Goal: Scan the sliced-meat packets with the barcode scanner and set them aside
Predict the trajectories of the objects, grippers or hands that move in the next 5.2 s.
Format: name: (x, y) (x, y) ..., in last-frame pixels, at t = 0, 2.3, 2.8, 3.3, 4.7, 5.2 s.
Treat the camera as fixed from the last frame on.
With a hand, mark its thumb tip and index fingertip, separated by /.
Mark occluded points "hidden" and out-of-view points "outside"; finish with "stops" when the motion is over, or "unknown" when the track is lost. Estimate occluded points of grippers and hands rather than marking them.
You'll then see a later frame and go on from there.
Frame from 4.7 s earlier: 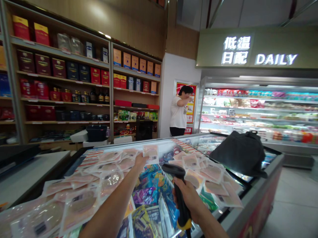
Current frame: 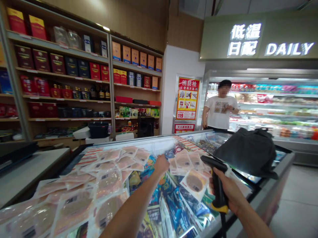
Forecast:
black and yellow barcode scanner: (217, 180) (224, 185) (175, 177) (97, 194) outside (89, 223)
sliced-meat packet: (108, 213) (108, 213) (108, 213) (108, 213) (149, 186) (161, 168)
right hand: (213, 169)/(212, 176) (219, 171)/(218, 178) (175, 165)/(171, 170) (127, 199)/(132, 191) (155, 176)/(157, 169) (165, 158)/(166, 158)

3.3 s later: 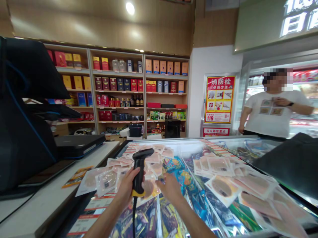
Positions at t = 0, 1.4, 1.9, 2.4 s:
black and yellow barcode scanner: (139, 169) (101, 149) (136, 181) hidden
sliced-meat packet: (148, 190) (174, 178) (185, 164) (176, 155)
left hand: (141, 169)/(142, 170) (111, 151)/(111, 144) (143, 174)/(143, 180) unknown
right hand: (157, 180)/(161, 176) (179, 170)/(181, 165) (188, 155)/(190, 156) (184, 150)/(186, 151)

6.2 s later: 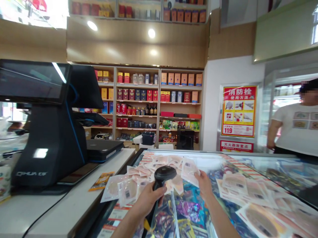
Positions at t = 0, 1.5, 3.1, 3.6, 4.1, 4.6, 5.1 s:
black and yellow barcode scanner: (159, 187) (149, 190) (150, 195) (162, 194) (153, 188) (136, 193) (130, 199)
sliced-meat packet: hidden (175, 180) hidden (188, 170) (220, 176) (242, 184) (242, 185)
left hand: (166, 187)/(164, 191) (158, 188)/(153, 196) (158, 193)/(155, 201) (171, 192)/(168, 201) (161, 186)/(158, 194) (145, 189)/(142, 198) (139, 194)/(134, 204)

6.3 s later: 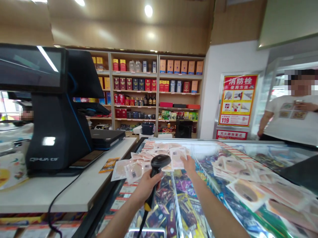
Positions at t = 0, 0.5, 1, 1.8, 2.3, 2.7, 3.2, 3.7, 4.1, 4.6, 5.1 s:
black and yellow barcode scanner: (156, 174) (168, 177) (178, 170) (200, 179) (154, 175) (128, 182) (122, 184) (131, 183) (150, 179) (164, 173) (186, 175)
sliced-meat packet: (178, 157) (191, 156) (206, 156) (248, 174) (249, 186) (249, 186) (249, 186) (249, 186) (249, 186) (249, 186) hidden
sliced-meat packet: (149, 171) (149, 171) (149, 171) (149, 171) (150, 172) (150, 173) (150, 171) (162, 167) (176, 160) (188, 159) (223, 166)
left hand: (163, 172)/(161, 180) (176, 178)/(172, 183) (187, 170)/(184, 176) (210, 179)/(206, 184) (162, 172)/(159, 180) (138, 175)/(133, 185) (130, 178)/(128, 188) (140, 177)/(137, 187) (157, 175)/(154, 184) (172, 172)/(169, 179) (195, 174)/(192, 180)
right hand: (182, 157)/(182, 157) (194, 156)/(194, 157) (209, 156)/(209, 156) (256, 176)/(265, 174) (195, 160)/(196, 157) (154, 169)/(159, 166) (148, 179)/(157, 168) (165, 167)/(165, 163) (179, 160)/(178, 159) (191, 159)/(192, 157) (227, 166)/(230, 165)

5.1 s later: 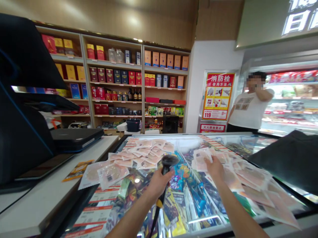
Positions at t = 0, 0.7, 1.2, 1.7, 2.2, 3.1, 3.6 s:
black and yellow barcode scanner: (165, 173) (140, 173) (91, 184) (43, 197) (78, 190) (111, 189) (133, 183)
sliced-meat packet: (91, 175) (91, 175) (91, 175) (92, 176) (127, 179) hidden hidden
sliced-meat packet: (112, 175) (112, 175) (112, 175) (103, 180) (124, 188) (130, 184) hidden
left hand: (175, 171)/(171, 177) (149, 169)/(145, 177) (103, 175)/(99, 187) (61, 183)/(58, 197) (91, 179)/(89, 193) (122, 185)/(117, 195) (142, 180)/(138, 190)
right hand: (207, 158)/(209, 157) (201, 158)/(204, 154) (192, 158)/(192, 154) (94, 172)/(102, 163) (129, 180)/(129, 168) unknown

